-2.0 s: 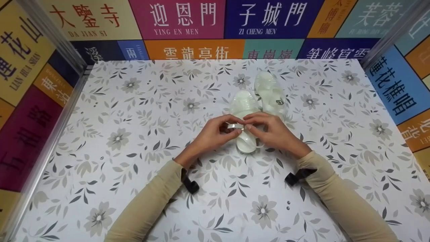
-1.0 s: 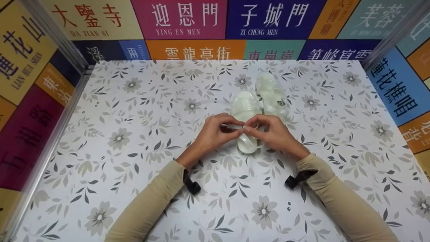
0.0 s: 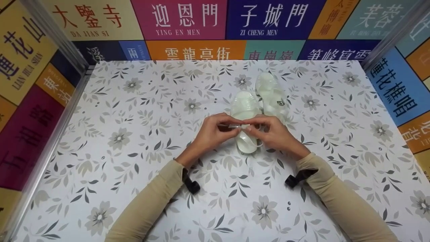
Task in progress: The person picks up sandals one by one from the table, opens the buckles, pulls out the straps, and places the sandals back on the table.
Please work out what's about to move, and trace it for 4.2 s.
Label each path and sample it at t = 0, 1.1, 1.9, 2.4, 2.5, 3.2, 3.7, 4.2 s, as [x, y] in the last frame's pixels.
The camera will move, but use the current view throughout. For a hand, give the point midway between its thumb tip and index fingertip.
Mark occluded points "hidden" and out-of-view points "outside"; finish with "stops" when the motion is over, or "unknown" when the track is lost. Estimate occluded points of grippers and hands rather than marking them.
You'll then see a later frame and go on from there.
right hand: [248, 123] [249, 122] [256, 118] [258, 115] [258, 114] [270, 117] [262, 121] [257, 124]

